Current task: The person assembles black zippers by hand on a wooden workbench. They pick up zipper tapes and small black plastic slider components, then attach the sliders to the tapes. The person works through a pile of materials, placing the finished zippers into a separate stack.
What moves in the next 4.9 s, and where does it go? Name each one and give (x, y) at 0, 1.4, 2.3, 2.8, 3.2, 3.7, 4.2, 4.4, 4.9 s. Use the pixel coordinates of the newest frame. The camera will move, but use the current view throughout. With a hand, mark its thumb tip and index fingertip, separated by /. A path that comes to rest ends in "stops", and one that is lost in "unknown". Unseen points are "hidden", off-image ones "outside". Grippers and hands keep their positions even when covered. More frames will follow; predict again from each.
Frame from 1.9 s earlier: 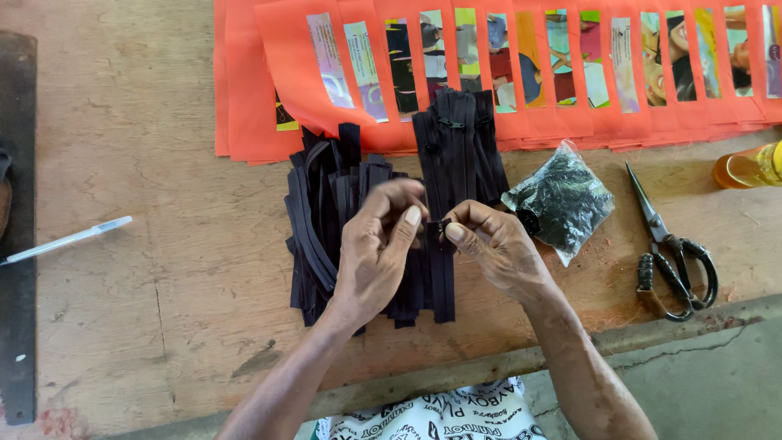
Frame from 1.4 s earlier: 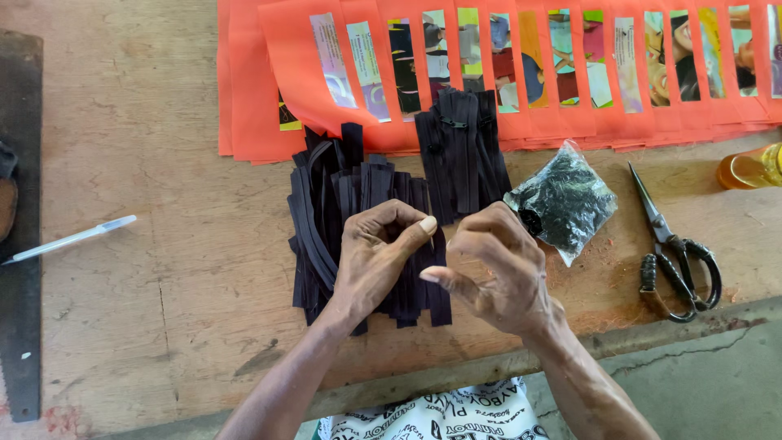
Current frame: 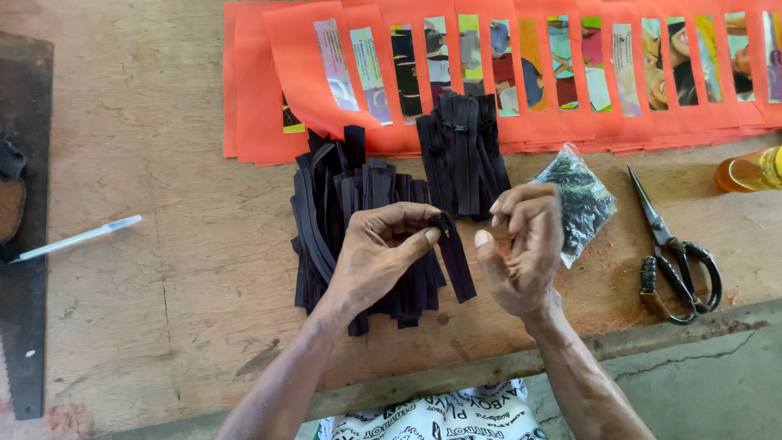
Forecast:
black zipper with slider: (455, 257) (458, 264) (436, 261) (433, 256) (435, 257) (438, 261) (441, 271) stops
left hand: (434, 233)/(441, 216) (432, 221)/(429, 223) (412, 201)/(437, 217) (446, 234)/(454, 218) (453, 240)/(459, 216) (443, 234)/(448, 215) (443, 244)/(446, 219) stops
right hand: (487, 232)/(513, 224) (447, 245)/(448, 237) (448, 224)/(454, 216) (448, 222)/(463, 217) (459, 207)/(474, 205) (466, 228)/(455, 214) (461, 238)/(454, 235) stops

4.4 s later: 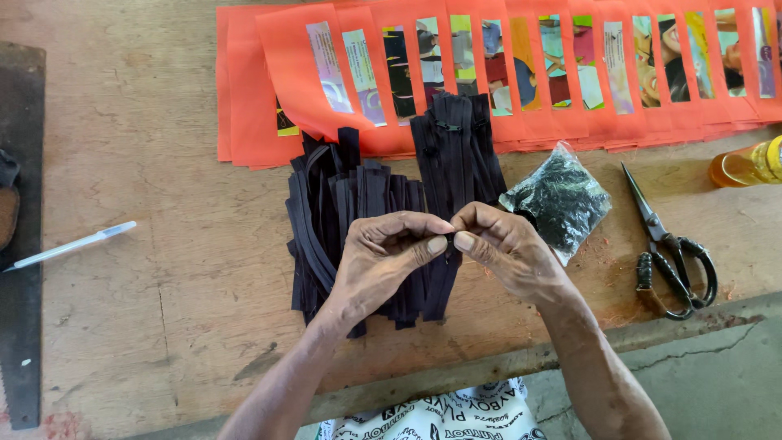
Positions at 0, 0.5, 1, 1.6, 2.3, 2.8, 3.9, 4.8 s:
left hand: (440, 244)/(446, 227) (442, 245)/(446, 223) (442, 246)/(446, 226) (441, 244)/(444, 226) (441, 246)/(444, 226) (435, 238)/(441, 221) (436, 223)/(433, 234) (381, 185)/(439, 215)
right hand: (457, 240)/(454, 241) (458, 239)/(454, 238) (460, 240)/(455, 239) (457, 240)/(454, 238) (458, 241)/(454, 238) (454, 237)/(455, 236) (444, 238)/(448, 226) (448, 222)/(452, 222)

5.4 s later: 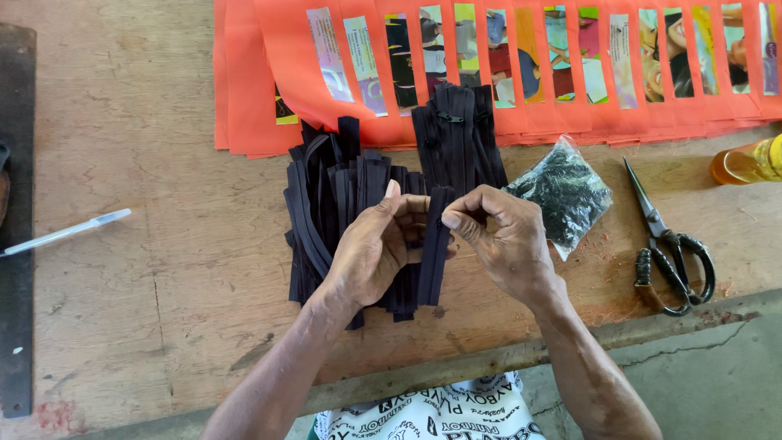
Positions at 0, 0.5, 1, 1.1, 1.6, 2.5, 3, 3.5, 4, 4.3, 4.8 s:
black zipper with slider: (434, 247) (436, 252) (460, 218) (461, 185) (458, 155) hidden hidden hidden hidden hidden hidden
black zipper tape: hidden hidden hidden hidden hidden hidden (432, 237) (431, 232) (474, 223) (451, 221) (440, 251)
left hand: (388, 180)/(437, 207) (433, 219)/(429, 219) (413, 204)/(407, 178) (395, 203)/(395, 183) (371, 191)/(385, 176) (365, 190)/(381, 176) (427, 220)/(424, 191) (397, 240)/(408, 187) (412, 224)/(416, 200) (450, 214)/(439, 181) (456, 226)/(454, 212)
right hand: (445, 220)/(453, 221) (441, 233)/(449, 228) (465, 186)/(468, 184) (471, 152)/(475, 151) (452, 151)/(461, 138) (415, 230)/(436, 205) (436, 219)/(450, 217) (442, 223)/(453, 226) (469, 213)/(479, 198) (450, 235)/(451, 211) (464, 210)/(465, 200)

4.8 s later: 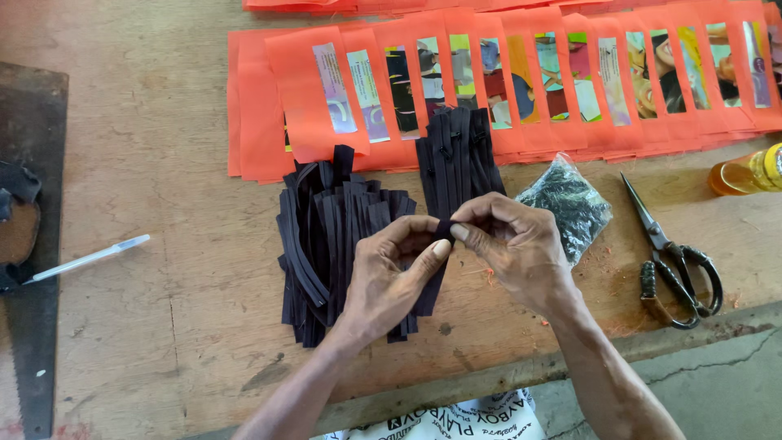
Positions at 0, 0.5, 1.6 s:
black zipper tape: (433, 271) (443, 302) (435, 278)
left hand: (446, 247)/(445, 233) (447, 259)/(448, 251) (435, 247)/(431, 227)
right hand: (454, 231)/(455, 221) (457, 262)/(458, 249) (502, 223)/(499, 214)

